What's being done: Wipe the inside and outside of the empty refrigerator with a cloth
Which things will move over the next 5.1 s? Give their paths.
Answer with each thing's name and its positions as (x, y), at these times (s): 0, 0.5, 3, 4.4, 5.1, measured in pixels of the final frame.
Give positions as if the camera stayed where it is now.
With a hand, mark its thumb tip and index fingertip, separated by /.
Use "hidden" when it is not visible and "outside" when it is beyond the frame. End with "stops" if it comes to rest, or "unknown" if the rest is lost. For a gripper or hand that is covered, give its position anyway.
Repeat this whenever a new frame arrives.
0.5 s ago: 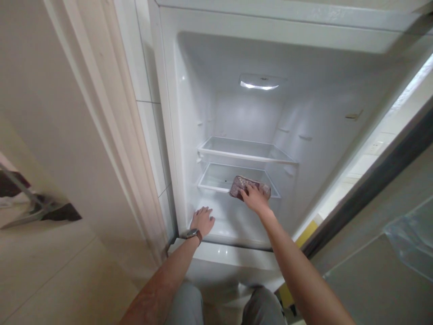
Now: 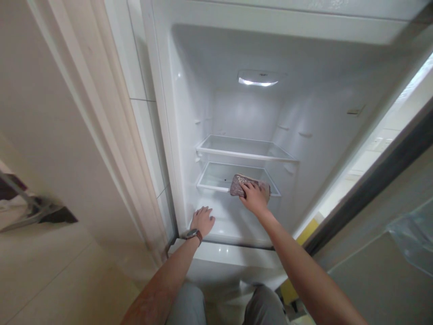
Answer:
brown patterned cloth: (250, 187) (236, 179) (257, 173) (260, 183) (257, 172)
right hand: (241, 195)/(240, 184) (231, 182)/(233, 177) (247, 170)/(249, 167) (249, 181)/(251, 176) (247, 169)/(249, 167)

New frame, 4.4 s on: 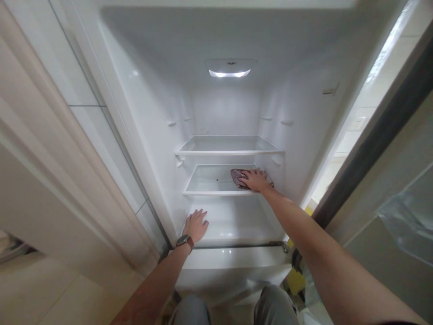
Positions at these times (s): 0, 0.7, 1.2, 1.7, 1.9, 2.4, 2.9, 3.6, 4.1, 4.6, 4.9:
brown patterned cloth: (250, 179) (247, 168) (247, 167) (243, 181) (242, 189) (240, 185) (235, 180) (210, 169) (221, 170) (248, 167) (248, 167)
right hand: (239, 178)/(241, 172) (237, 166)/(239, 163) (239, 163)/(239, 163) unknown

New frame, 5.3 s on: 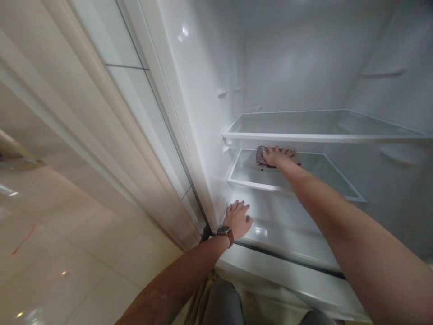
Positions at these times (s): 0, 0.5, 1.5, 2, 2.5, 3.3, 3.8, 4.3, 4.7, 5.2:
brown patterned cloth: (276, 157) (253, 159) (250, 169) (251, 158) (251, 162) (252, 171) (252, 161) (254, 164) (255, 167) (258, 168)
right hand: (263, 151)/(268, 149) (241, 155)/(246, 150) (237, 165)/(242, 158) (238, 154)/(243, 149) unknown

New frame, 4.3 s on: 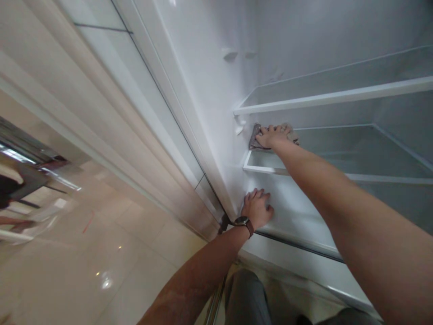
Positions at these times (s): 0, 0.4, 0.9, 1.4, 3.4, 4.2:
brown patterned cloth: (274, 146) (276, 149) (280, 151) (277, 136) (289, 135) (303, 152)

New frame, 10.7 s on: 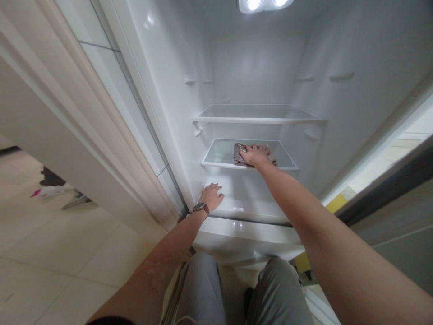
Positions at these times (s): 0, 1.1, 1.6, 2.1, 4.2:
brown patterned cloth: (254, 154) (254, 153) (257, 148) (258, 144) (268, 151)
right hand: (241, 151)/(245, 146) (241, 150)/(245, 146) (245, 142)/(250, 140) (246, 139)/(251, 137) (255, 146)/(259, 144)

